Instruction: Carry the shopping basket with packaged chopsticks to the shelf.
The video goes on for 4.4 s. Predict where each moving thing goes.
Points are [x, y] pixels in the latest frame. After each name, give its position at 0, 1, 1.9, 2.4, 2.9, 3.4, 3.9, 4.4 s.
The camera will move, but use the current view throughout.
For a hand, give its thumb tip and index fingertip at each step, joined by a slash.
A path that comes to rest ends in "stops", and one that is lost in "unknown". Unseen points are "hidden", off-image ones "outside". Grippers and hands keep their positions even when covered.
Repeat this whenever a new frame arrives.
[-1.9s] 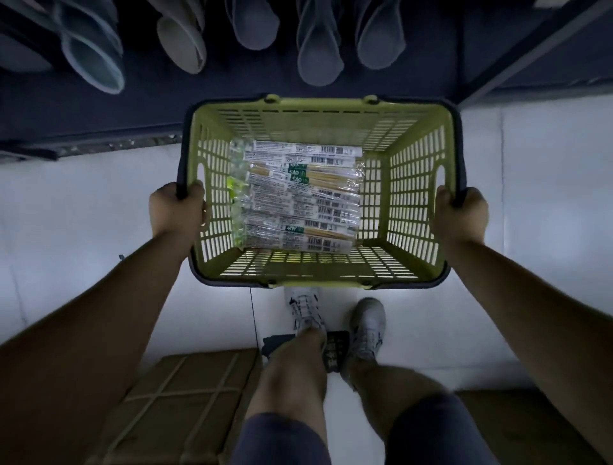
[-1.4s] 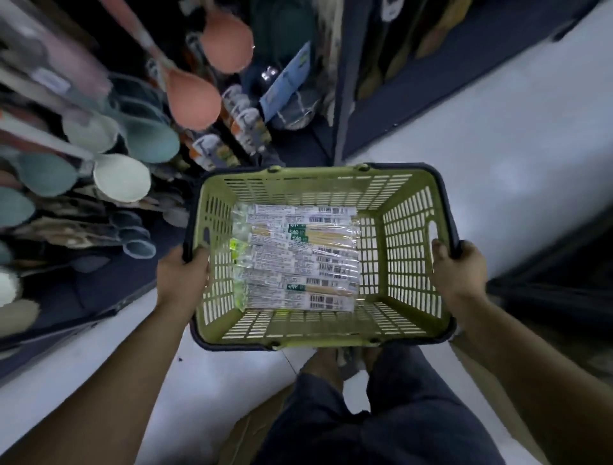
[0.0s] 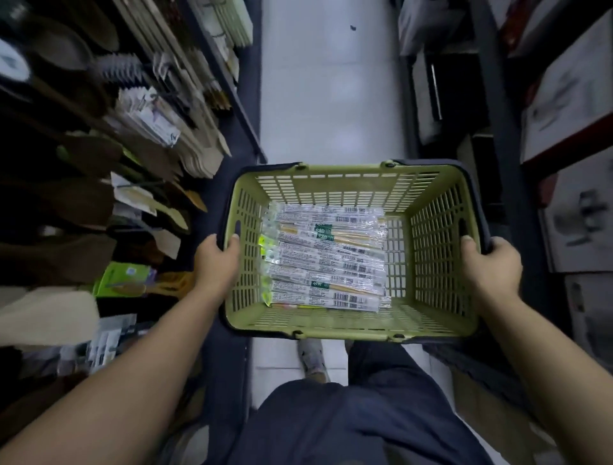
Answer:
green shopping basket: [352, 252] outside outside outside outside outside outside outside
left hand: [234, 233]/[234, 250] outside outside outside outside outside outside outside
right hand: [470, 237]/[470, 254] outside outside outside outside outside outside outside

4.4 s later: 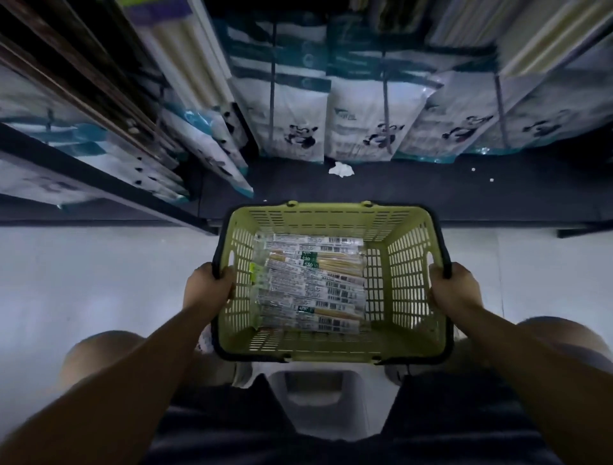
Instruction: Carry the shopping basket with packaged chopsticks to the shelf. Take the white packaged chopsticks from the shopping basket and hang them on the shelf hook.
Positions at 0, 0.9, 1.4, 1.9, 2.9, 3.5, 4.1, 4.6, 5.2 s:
green shopping basket: [331, 284] [319, 277] [320, 276] [320, 273] [317, 279] stops
bunch of white chopstick packs: hidden hidden hidden [293, 277] [237, 263] [241, 257] [252, 268] [253, 272] [239, 254]
left hand: [228, 269]/[228, 282] [238, 258]/[234, 267] [239, 260]/[236, 268] [240, 259]/[238, 266] [235, 250]/[239, 253] [240, 246]/[244, 247] [250, 255]/[254, 252] [255, 262]/[260, 257] [241, 253]/[233, 239]
right hand: [434, 266]/[434, 280] [388, 263]/[409, 253] [306, 293]/[307, 274] [305, 287]/[304, 274] [299, 264]/[302, 257] [303, 260]/[301, 252] [280, 256]/[279, 253] [260, 266]/[272, 273] [302, 249]/[304, 238]

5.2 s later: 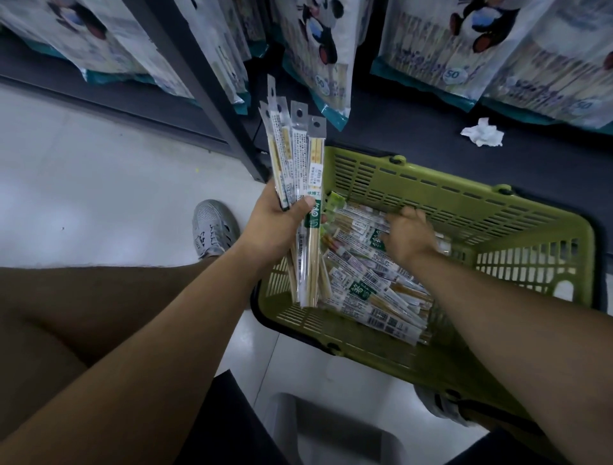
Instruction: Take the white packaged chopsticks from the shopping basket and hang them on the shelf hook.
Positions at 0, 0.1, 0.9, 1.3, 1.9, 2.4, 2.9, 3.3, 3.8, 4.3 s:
bunch of white chopstick packs: [301, 203] [301, 203] [302, 205] [302, 213] [340, 200] hidden hidden hidden hidden hidden
left hand: [306, 201]/[299, 178] [307, 200]/[299, 177] [309, 199]/[299, 174] [314, 205]/[311, 188] [368, 156]/[374, 152] unknown
right hand: [382, 234]/[389, 220] [382, 233]/[386, 220] [379, 241]/[385, 233] [363, 216]/[366, 225] [360, 191]/[365, 170] unknown

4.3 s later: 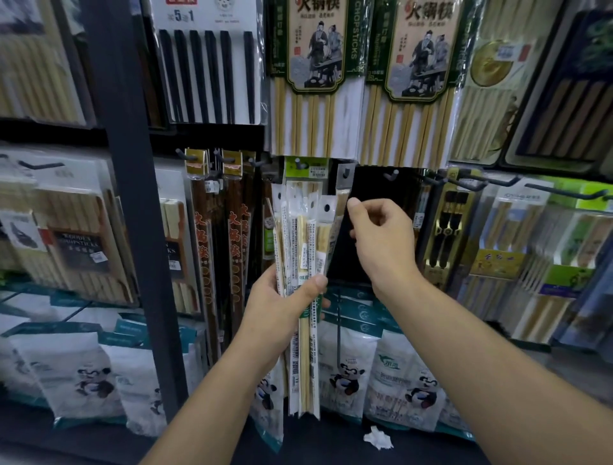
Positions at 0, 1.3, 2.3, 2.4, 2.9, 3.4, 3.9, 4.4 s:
bunch of white chopstick packs: [302, 295] [294, 296] [299, 290] [299, 290] [290, 298] [286, 291] [288, 298] [287, 297]
white chopstick pack: [317, 292] [348, 263] [334, 261] [334, 261] [334, 261] hidden hidden hidden
white chopstick pack: hidden hidden [320, 295] [321, 295] [347, 268] [332, 246] stops
white chopstick pack: hidden hidden hidden hidden hidden [300, 302] [333, 272] [339, 272]
left hand: [320, 276]/[314, 268] [317, 276]/[304, 261] [326, 280]/[316, 256] [327, 278]/[316, 257] [315, 270]/[309, 272] [307, 261]/[312, 264] [303, 262]/[310, 259] [304, 266]/[308, 259]
right hand: [354, 196]/[350, 210] [358, 172]/[348, 200] [320, 215]/[312, 221] [322, 209]/[313, 219] [353, 173]/[349, 200] [331, 210]/[328, 230] [345, 184]/[337, 202] [346, 194]/[342, 218]

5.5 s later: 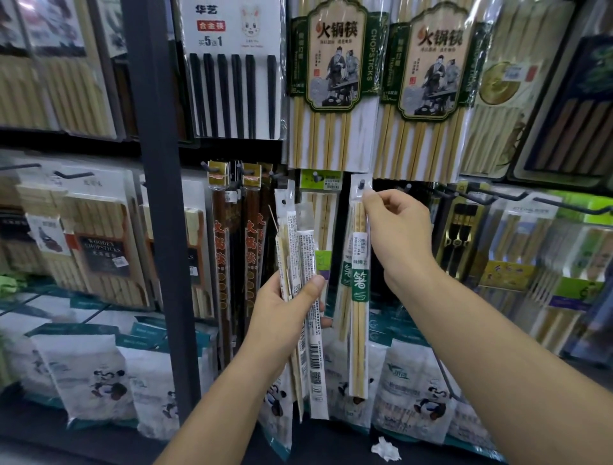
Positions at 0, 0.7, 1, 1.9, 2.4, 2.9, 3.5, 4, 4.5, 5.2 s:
bunch of white chopstick packs: [302, 302] [303, 303] [298, 303] [302, 309] [307, 306] [295, 311] [292, 313] [308, 298] [305, 292] [301, 295]
white chopstick pack: [360, 285] [345, 273] [345, 273] [345, 273] hidden hidden hidden hidden hidden hidden
white chopstick pack: [313, 312] [325, 313] [357, 279] [360, 283] [348, 268] hidden hidden hidden hidden hidden
white chopstick pack: hidden hidden hidden hidden [319, 297] [342, 278] [350, 277] [347, 271] [347, 271] hidden
white chopstick pack: hidden hidden hidden hidden hidden [290, 321] [287, 326] [310, 327] [327, 295] [354, 278]
left hand: [321, 278]/[318, 272] [339, 278]/[334, 272] [323, 277]/[321, 284] [317, 272]/[324, 286] [331, 277]/[338, 272] [309, 271]/[318, 284] [306, 263]/[311, 274] [324, 275]/[334, 264] [317, 270]/[331, 254] [311, 270]/[329, 278]
right hand: [371, 190]/[360, 207] [331, 229]/[327, 240] [366, 186]/[355, 207] [368, 195]/[372, 227] [331, 222]/[333, 226] [364, 192]/[351, 205] [363, 193]/[364, 216] [327, 229]/[328, 237] [349, 208]/[346, 216] [363, 190]/[364, 222]

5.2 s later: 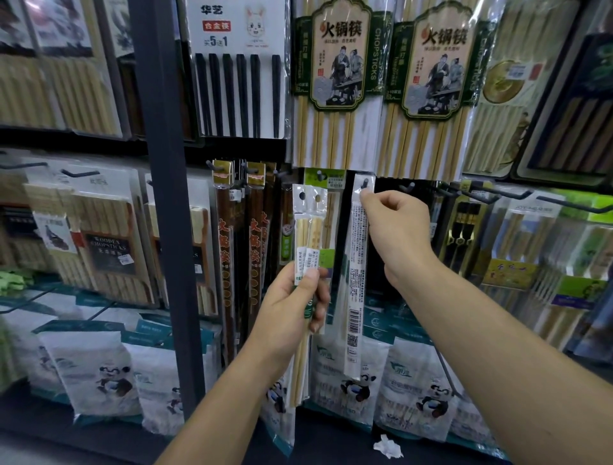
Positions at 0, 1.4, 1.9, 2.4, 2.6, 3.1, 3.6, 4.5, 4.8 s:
white chopstick pack: [310, 292] [348, 271] [353, 260] hidden hidden hidden hidden hidden hidden
white chopstick pack: hidden [308, 298] [313, 302] [354, 287] [354, 280] [355, 279] [354, 261] [357, 245] [351, 255]
left hand: [315, 267]/[333, 276] [310, 266]/[334, 285] [317, 280]/[325, 283] [355, 259]/[361, 256] [354, 252]/[356, 244] [354, 252]/[355, 243] [356, 220]/[347, 206] [360, 229]/[362, 220] [332, 322]/[338, 314]
right hand: [367, 188]/[367, 220] [374, 187]/[366, 207] [374, 196]/[372, 214] [369, 186]/[364, 207] [371, 182]/[366, 205] [374, 181]/[371, 207] [358, 222]/[371, 199] [356, 247]/[369, 220] [365, 342]/[362, 331]

